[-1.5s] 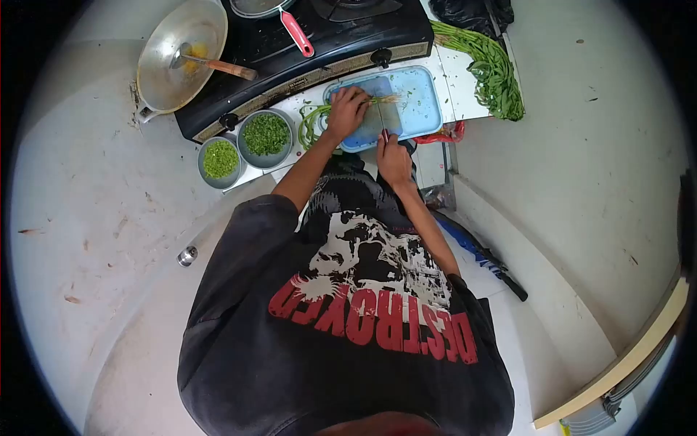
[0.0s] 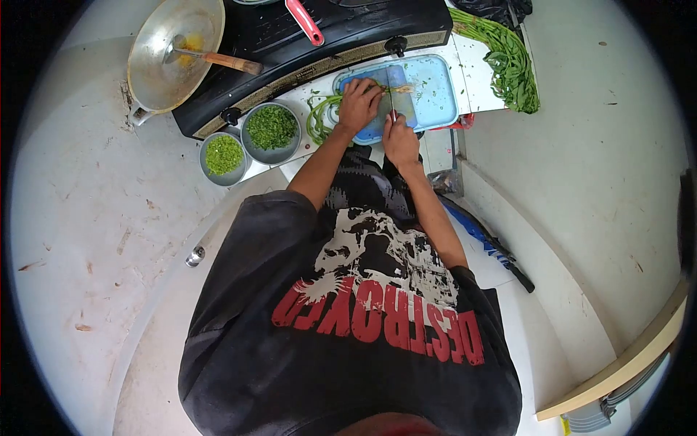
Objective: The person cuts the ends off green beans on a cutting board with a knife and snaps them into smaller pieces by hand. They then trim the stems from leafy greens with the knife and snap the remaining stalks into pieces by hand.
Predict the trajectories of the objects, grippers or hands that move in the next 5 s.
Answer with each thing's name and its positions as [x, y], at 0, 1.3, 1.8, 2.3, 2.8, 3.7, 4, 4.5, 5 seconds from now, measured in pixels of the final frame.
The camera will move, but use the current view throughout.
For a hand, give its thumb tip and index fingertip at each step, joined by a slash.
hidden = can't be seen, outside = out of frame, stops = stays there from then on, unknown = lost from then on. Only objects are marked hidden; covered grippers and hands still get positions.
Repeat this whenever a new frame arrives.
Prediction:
red-handled kitchen knife: [392, 107] [394, 116] [393, 109] [396, 125] [420, 137] [462, 96] [460, 95] [455, 89] [454, 86]
small bunch of long leafy stalks: [327, 101] [327, 101] [327, 100] [329, 100] [329, 102] [407, 68] [394, 73] [386, 80] [387, 80]
left hand: [382, 96]/[381, 90] [382, 96]/[384, 90] [382, 96]/[383, 90] [383, 96]/[382, 91] [380, 93]/[382, 85] [274, 60]/[297, 53] [316, 101]/[328, 85] [333, 93]/[329, 97] [346, 98]/[330, 109]
right hand: [387, 117]/[398, 125] [391, 130]/[402, 137] [389, 121]/[399, 128] [393, 141]/[404, 148] [419, 158]/[424, 161] [461, 116]/[460, 118] [461, 111]/[459, 120] [456, 106]/[461, 108] [453, 107]/[463, 100]

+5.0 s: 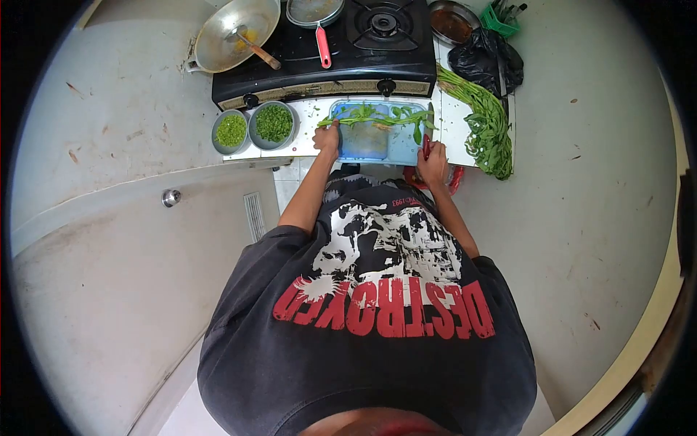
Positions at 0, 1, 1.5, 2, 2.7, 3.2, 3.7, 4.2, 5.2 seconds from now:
red-handled kitchen knife: [428, 133] [420, 135] [420, 135] [420, 135] [421, 136] [422, 136] [440, 141] [426, 117] [401, 124]
pale root ends: [382, 126] [378, 133] [393, 144] [460, 191] [456, 187] hidden hidden hidden hidden
left hand: [338, 121]/[325, 128] [371, 132]/[370, 121] [388, 136]/[392, 132] [457, 182]/[464, 178] [447, 154]/[446, 154] [420, 147]/[418, 146] [395, 138]/[397, 138] [335, 127]/[331, 112] [360, 136]/[366, 137]
right hand: [421, 149]/[432, 145] [384, 137]/[387, 131] [399, 147]/[400, 146] [461, 199]/[463, 195] [454, 197]/[461, 195] [416, 157]/[427, 150] [432, 157]/[434, 158] [416, 138]/[429, 135] [376, 132]/[379, 135]

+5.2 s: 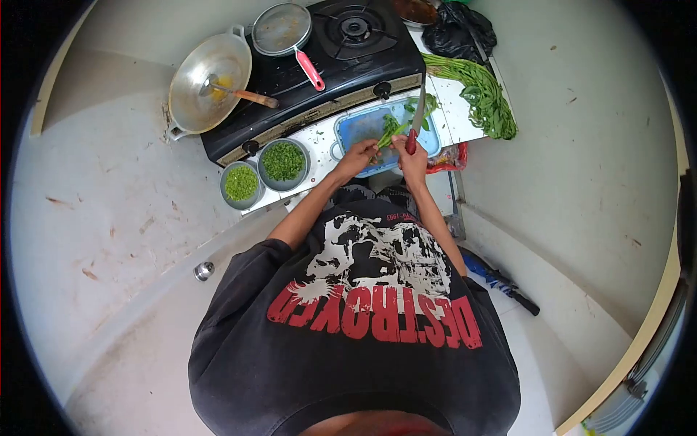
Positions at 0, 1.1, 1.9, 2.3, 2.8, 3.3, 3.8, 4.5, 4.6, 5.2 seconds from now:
red-handled kitchen knife: [416, 123] [371, 99] [349, 147] [348, 150] [360, 149] stops
small bunch of long leafy stalks: [401, 124] [381, 104] [383, 115] stops
short leafy sprig: [384, 138] [298, 144] [310, 141] [304, 141] [311, 142] [358, 112] [411, 117] [384, 151] [374, 155] [370, 153]
thin green stem: hidden hidden hidden hidden hidden [375, 123] [425, 130] [404, 163] [392, 164] [389, 165]
left hand: [378, 147]/[382, 146] [298, 156]/[303, 152] [310, 150]/[315, 145] [305, 150]/[309, 144] [312, 148]/[317, 142] [365, 117]/[370, 111] [418, 127]/[421, 122] [393, 157]/[396, 153] [382, 159]/[384, 156] [377, 159]/[383, 156]
right hand: [394, 138]/[395, 140] [353, 118]/[359, 118] [367, 155]/[366, 147] [365, 141]/[363, 129] [356, 126]/[350, 118] [390, 118]/[383, 113] [431, 138]/[431, 130] [422, 167]/[421, 162] [427, 159]/[426, 158] [421, 138]/[422, 136]

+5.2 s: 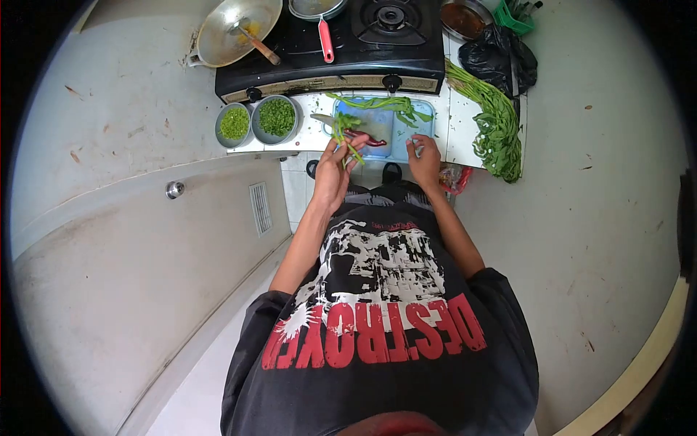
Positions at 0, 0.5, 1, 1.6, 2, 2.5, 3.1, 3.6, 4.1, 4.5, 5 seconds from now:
short leafy sprig: [339, 133] [353, 114] [348, 110] [372, 120] [383, 134] [371, 119] [398, 145] [358, 124] [353, 129] [380, 134] [331, 123]
thin green stem: [353, 150] [370, 136] [359, 129] [382, 119] [394, 135] [417, 153] [413, 168] [374, 131] [369, 134] [400, 133] [353, 133]
left hand: [343, 141]/[350, 140] [358, 121]/[376, 117] [355, 117]/[364, 120] [378, 128]/[390, 124] [391, 140]/[403, 127] [376, 128]/[383, 132] [413, 151]/[416, 152] [370, 126]/[372, 129] [364, 134]/[369, 133] [395, 145]/[396, 143] [333, 124]/[343, 136]
right hand: [409, 141]/[412, 139] [383, 138]/[372, 141] [411, 148]/[410, 154] [391, 132]/[391, 125] [401, 142]/[394, 136] [416, 153]/[414, 149] [412, 164]/[418, 165] [436, 152]/[439, 152] [419, 150]/[425, 146] [398, 140]/[397, 135] [396, 160]/[401, 157]

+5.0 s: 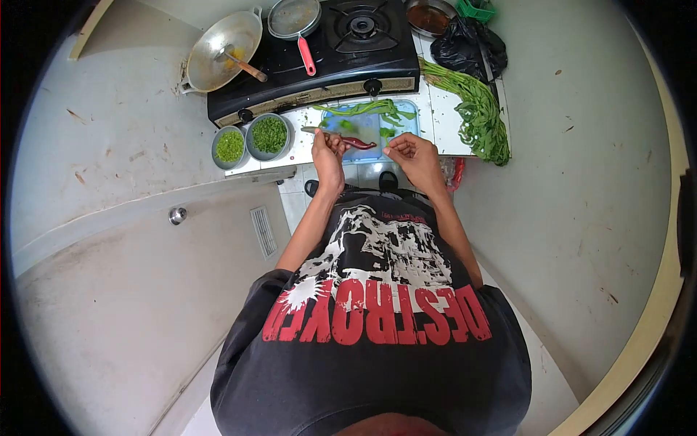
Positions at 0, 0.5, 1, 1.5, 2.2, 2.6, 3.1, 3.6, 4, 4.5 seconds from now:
short leafy sprig: [320, 126] [355, 141] [354, 144] [328, 144] [324, 135] [335, 116] [319, 108] [312, 119] [314, 126] [307, 117]
thin green stem: [342, 133] [385, 154] [387, 151] [365, 145] [347, 142] [357, 130] [341, 125] [326, 138] [325, 141] [319, 137]
left hand: [323, 128]/[333, 138] [383, 148]/[367, 147] [377, 147]/[367, 150] [350, 142]/[349, 140] [345, 135]/[337, 143] [354, 130]/[343, 132] [336, 125]/[334, 122] [329, 129]/[324, 127] [333, 131]/[331, 131] [323, 128]/[318, 127]
right hand: [385, 151]/[390, 148] [387, 160]/[394, 157] [394, 155]/[397, 155] [417, 143]/[417, 143] [384, 141]/[383, 140] [369, 131]/[363, 128] [344, 127]/[347, 126] [336, 140]/[337, 141] [339, 150]/[342, 151] [404, 153]/[404, 152]

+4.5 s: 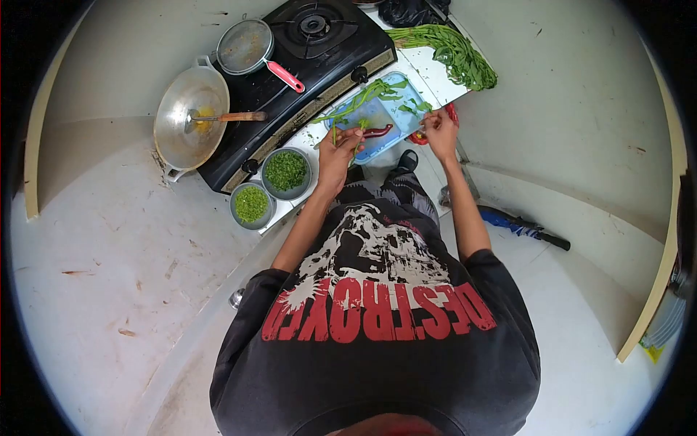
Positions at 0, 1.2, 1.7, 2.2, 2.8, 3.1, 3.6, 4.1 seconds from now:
short leafy sprig: [334, 130] [354, 130] [350, 137] [347, 133] [330, 125] [345, 128] [325, 136] [330, 126]
thin green stem: [358, 142] [385, 138] [379, 141] [370, 133] [360, 134] [374, 131] [372, 115] [366, 119]
left hand: [359, 132]/[351, 134] [381, 139]/[370, 142] [374, 147]/[371, 143] [367, 131]/[365, 129] [349, 120]/[346, 120] [361, 121]/[358, 125] [321, 142]/[335, 135] [341, 136]/[343, 128]
right hand: [428, 119]/[426, 118] [394, 132]/[385, 131] [382, 141]/[378, 140] [387, 140]/[386, 141] [420, 107]/[419, 101] [411, 127]/[407, 120] [388, 116]/[385, 114] [379, 118]/[370, 111]

